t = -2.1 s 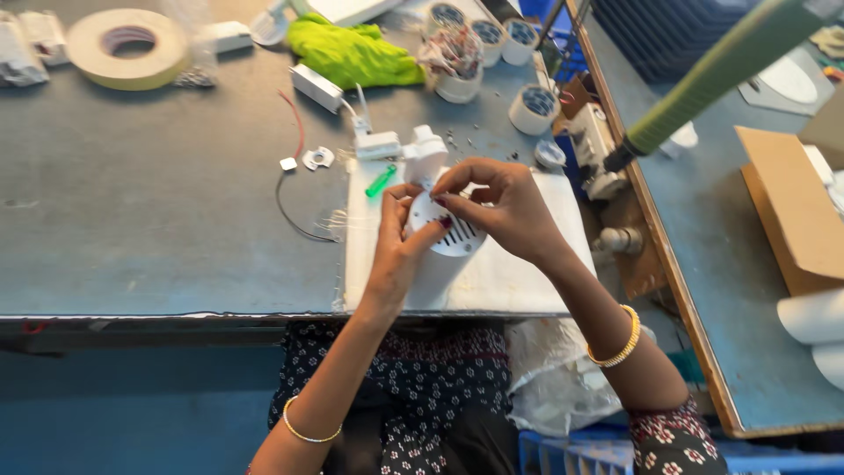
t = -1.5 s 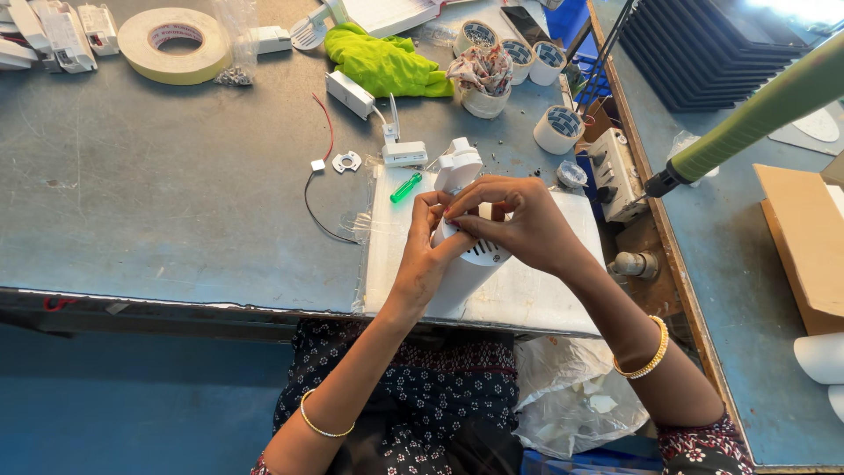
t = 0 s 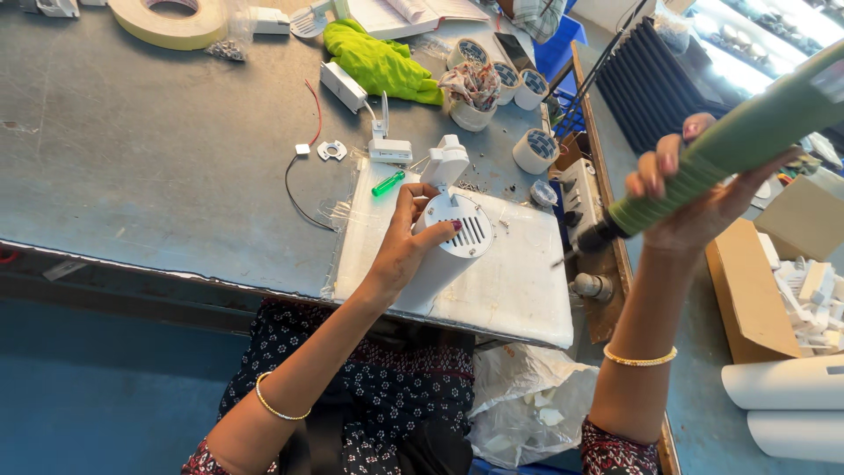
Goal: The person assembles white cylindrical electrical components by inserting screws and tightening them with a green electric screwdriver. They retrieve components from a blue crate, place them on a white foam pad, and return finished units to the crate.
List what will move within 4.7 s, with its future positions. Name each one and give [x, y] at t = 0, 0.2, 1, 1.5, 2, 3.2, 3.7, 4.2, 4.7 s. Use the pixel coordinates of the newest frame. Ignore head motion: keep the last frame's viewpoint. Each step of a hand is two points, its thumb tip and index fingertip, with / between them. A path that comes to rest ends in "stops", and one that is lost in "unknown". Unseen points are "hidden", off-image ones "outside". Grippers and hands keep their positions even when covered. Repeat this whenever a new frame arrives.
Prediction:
green electric screwdriver: [712, 158] [705, 146] [557, 48] [552, 52] [551, 46] [547, 56] [611, 69] [603, 74] [599, 77]
right hand: [789, 162]/[686, 148] [823, 146]/[685, 149] [679, 62]/[542, 45] [668, 71]/[541, 51] [676, 74]/[527, 78] [644, 69]/[522, 70] [696, 73]/[594, 60] [692, 81]/[583, 68] [697, 90]/[576, 81]

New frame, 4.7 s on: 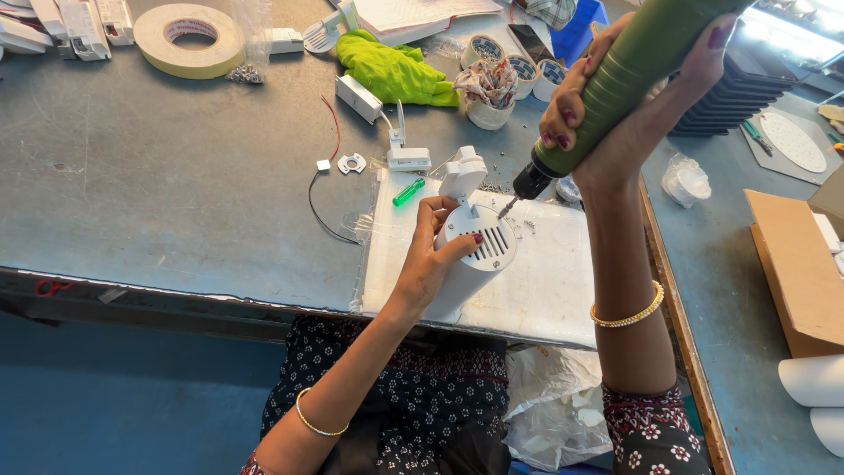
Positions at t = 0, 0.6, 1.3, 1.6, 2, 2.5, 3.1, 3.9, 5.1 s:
green electric screwdriver: [617, 86] [689, 125] [664, 131] [652, 153] [620, 207] [608, 192] [633, 116] [639, 84] [575, 87]
left hand: [474, 242]/[456, 203] [474, 239]/[456, 202] [474, 241]/[457, 203] [474, 241]/[457, 205] [460, 236]/[442, 203] [455, 225]/[430, 195] [468, 240]/[438, 198] [474, 245]/[447, 204] [474, 243]/[445, 204]
right hand: [727, 83]/[594, 80] [833, 136]/[648, 140] [825, 141]/[636, 143] [769, 175]/[615, 145] [691, 178]/[556, 162] [677, 126]/[572, 126] [711, 61]/[602, 63] [711, 62]/[589, 79] [655, 49]/[536, 70]

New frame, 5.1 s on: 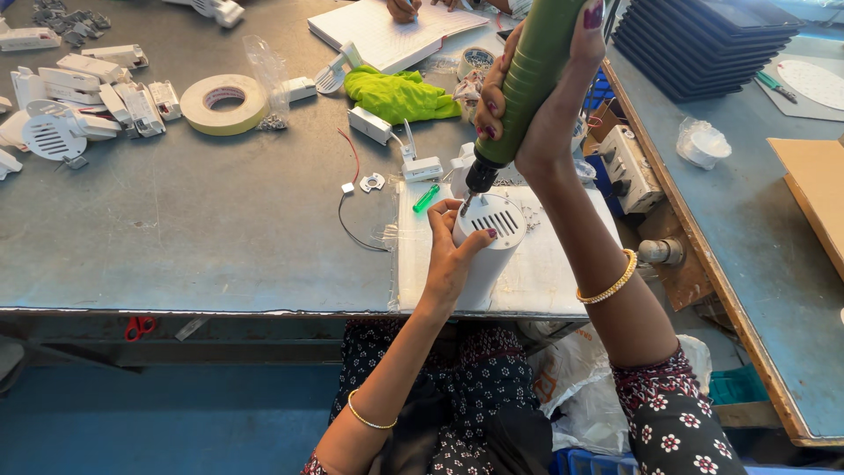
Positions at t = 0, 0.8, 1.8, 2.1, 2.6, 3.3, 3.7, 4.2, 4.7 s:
white cylindrical light housing: [484, 244] [488, 248] [482, 246] [482, 247] [482, 252] [494, 254] [484, 254] [432, 240] hidden
green electric screwdriver: [527, 79] [518, 77] [652, 87] [715, 87] [759, 63] stops
left hand: [490, 234]/[460, 204] [494, 236]/[464, 203] [482, 240]/[463, 201] [476, 232]/[466, 191] [461, 219]/[443, 185] [461, 222]/[454, 196] [454, 237]/[454, 215] [437, 216]/[429, 213] [465, 187]/[461, 219]
right hand: [600, 34]/[511, 71] [590, 42]/[498, 80] [724, 67]/[628, 100] [701, 101]/[727, 88] [483, 172]/[478, 149] [548, 223]/[504, 217] [532, 258]/[487, 252] [457, 250]/[434, 245] [468, 244]/[456, 240]

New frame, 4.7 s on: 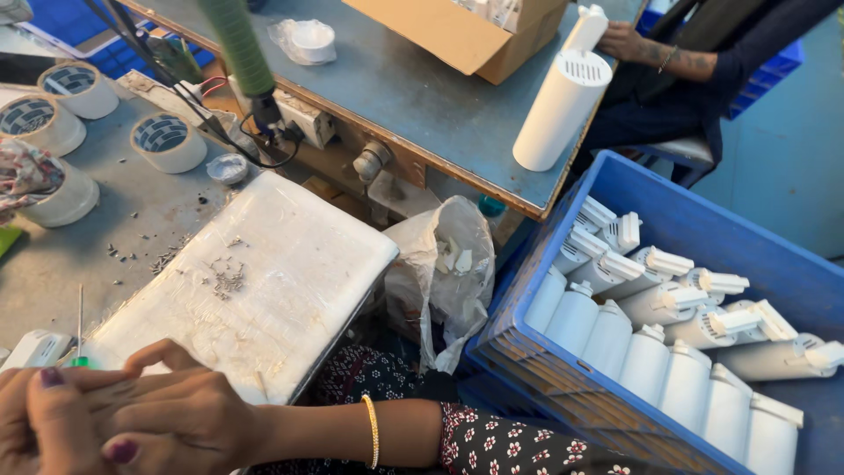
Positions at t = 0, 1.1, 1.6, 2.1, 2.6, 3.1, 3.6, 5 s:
white cylindrical light housing: hidden outside [424, 299] [810, 231] [706, 310] [751, 325] outside [803, 368]
left hand: [52, 373]/[115, 386] [394, 461]/[393, 444] outside/[274, 473] [312, 429]/[318, 425] [301, 433]/[306, 425] [302, 429]/[305, 422] [302, 429]/[306, 419] [297, 431]/[300, 425]
right hand: [123, 446]/[116, 440] [303, 358]/[258, 445] [460, 305]/[425, 294] [806, 260]/[789, 241] [697, 313]/[711, 315] [777, 315]/[751, 303] outside/[780, 376] [812, 354]/[728, 351]

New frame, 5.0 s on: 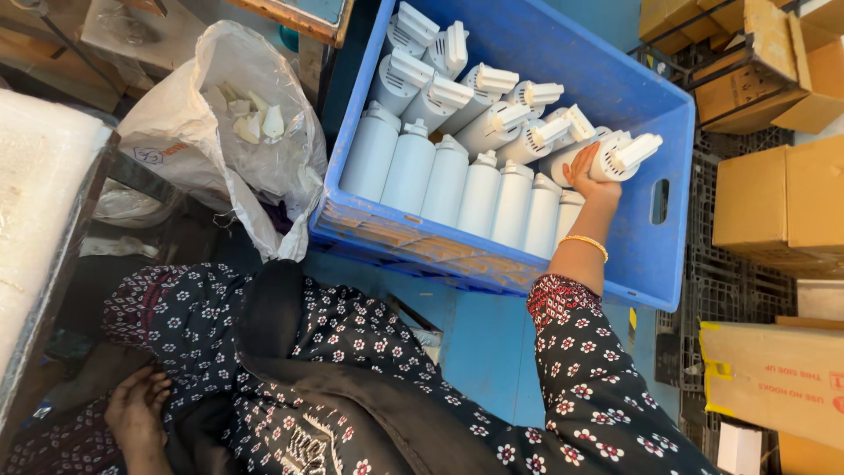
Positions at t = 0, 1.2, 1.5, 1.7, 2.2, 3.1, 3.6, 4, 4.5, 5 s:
white cylindrical light housing: [604, 161] [579, 162] [575, 162] [575, 162] hidden hidden hidden hidden hidden hidden
left hand: [147, 366]/[148, 359] [143, 366]/[150, 355] [155, 350]/[163, 338] [161, 340]/[170, 332] [150, 405]/[143, 394] [172, 393]/[140, 396] outside outside outside outside
right hand: [611, 145]/[554, 158] [594, 163]/[557, 166] [670, 110]/[677, 126] outside outside outside outside [101, 401]/[96, 380] [59, 417]/[42, 389] [75, 416]/[79, 409]

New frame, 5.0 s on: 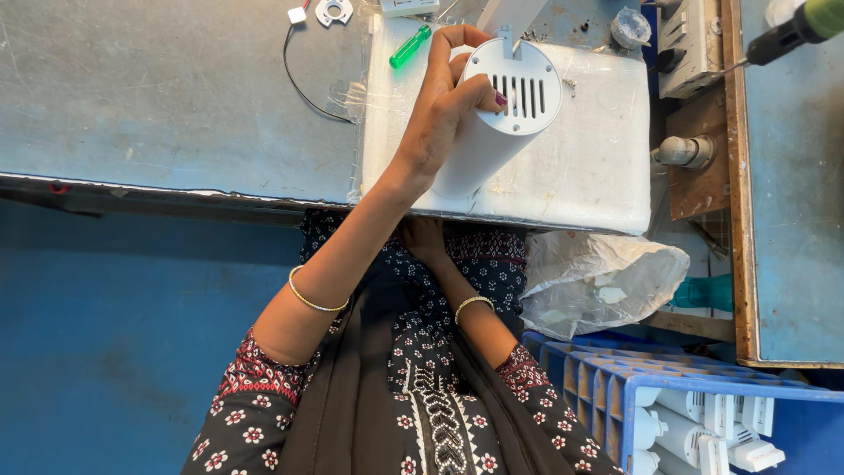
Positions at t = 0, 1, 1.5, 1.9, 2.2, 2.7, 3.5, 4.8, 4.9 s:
right hand: [391, 217]/[390, 215] [398, 244]/[391, 235] [581, 93]/[580, 79] [566, 88]/[571, 87] [566, 91]/[572, 90] [561, 103]/[558, 93] [531, 117]/[536, 104] [538, 89]/[542, 77] [546, 78]/[549, 67]

